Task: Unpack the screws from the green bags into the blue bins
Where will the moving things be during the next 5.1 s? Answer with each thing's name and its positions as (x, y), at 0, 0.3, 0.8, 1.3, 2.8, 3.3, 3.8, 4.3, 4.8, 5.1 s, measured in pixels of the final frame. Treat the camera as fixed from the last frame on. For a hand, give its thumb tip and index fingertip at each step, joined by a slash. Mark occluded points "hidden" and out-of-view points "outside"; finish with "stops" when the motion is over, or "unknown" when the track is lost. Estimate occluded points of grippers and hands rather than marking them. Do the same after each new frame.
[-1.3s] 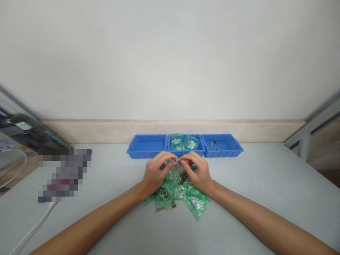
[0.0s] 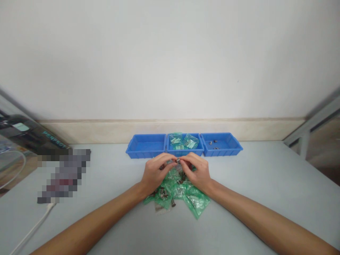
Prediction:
left hand: (176, 162)/(177, 161) (176, 162)/(177, 161) (176, 162)/(177, 160) (176, 163)/(177, 161) (176, 161)/(175, 160) (173, 162)/(175, 160) (174, 160)/(175, 159) (175, 160)/(177, 157) (171, 158)/(171, 155) (171, 159)/(172, 156)
right hand: (182, 161)/(178, 161) (182, 161)/(177, 162) (182, 161)/(178, 162) (182, 161)/(177, 163) (213, 187)/(208, 206) (185, 156)/(185, 165) (183, 158)/(182, 165) (184, 158)/(182, 165) (180, 161)/(174, 160) (177, 162)/(174, 160)

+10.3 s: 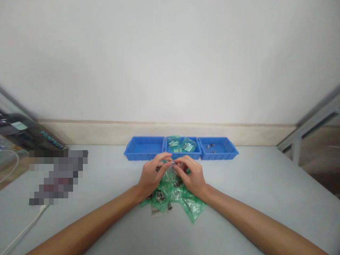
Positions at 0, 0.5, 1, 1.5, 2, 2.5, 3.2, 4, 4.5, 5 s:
small metal screw: (173, 162) (174, 163) (175, 163) (175, 164) (199, 137) hidden hidden hidden hidden hidden
small green bag of screws: hidden hidden hidden hidden (187, 168) (187, 168) (186, 166) (173, 159) stops
left hand: (170, 162)/(171, 156) (172, 163)/(172, 158) (173, 164)/(175, 161) (173, 164)/(174, 162) (169, 161)/(173, 160) (167, 160)/(172, 159) (167, 160)/(172, 159) (169, 161)/(169, 160) (172, 164)/(169, 169) (170, 162)/(162, 174)
right hand: (175, 165)/(173, 164) (176, 165)/(175, 164) (178, 162)/(175, 166) (177, 165)/(174, 165) (200, 138)/(198, 141) (185, 162)/(180, 164) (193, 164)/(189, 163) (176, 161)/(176, 161) (175, 164)/(175, 162) (174, 166)/(181, 172)

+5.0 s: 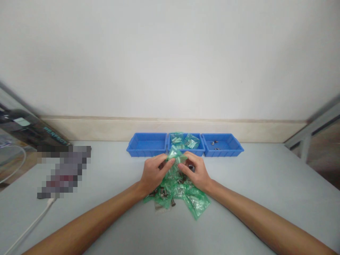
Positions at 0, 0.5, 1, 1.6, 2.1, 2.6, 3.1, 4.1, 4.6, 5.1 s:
right hand: (178, 162)/(184, 168) (181, 156)/(187, 165) (183, 155)/(186, 164) (179, 160)/(183, 166) stops

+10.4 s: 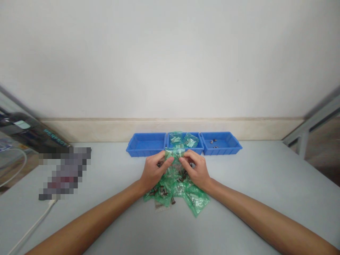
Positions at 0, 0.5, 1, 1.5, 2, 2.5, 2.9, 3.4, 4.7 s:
small green bag of screws: (175, 154) (174, 155) (176, 156) (177, 155) (176, 157) (176, 158) (176, 156) (182, 141) (182, 141)
left hand: (172, 158)/(166, 168) (172, 158)/(165, 167) (173, 158)/(174, 159) (170, 155)/(172, 155) (169, 155)/(167, 165) (176, 160)/(172, 154) (174, 158)/(171, 153) (166, 153)/(165, 147) (173, 158)/(173, 159)
right hand: (181, 158)/(183, 164) (179, 159)/(183, 165) (180, 161)/(180, 159) (181, 159)/(181, 160) (181, 160)/(179, 156) (182, 158)/(181, 157) (181, 160)/(181, 159) (191, 138)/(189, 132) (182, 155)/(182, 156)

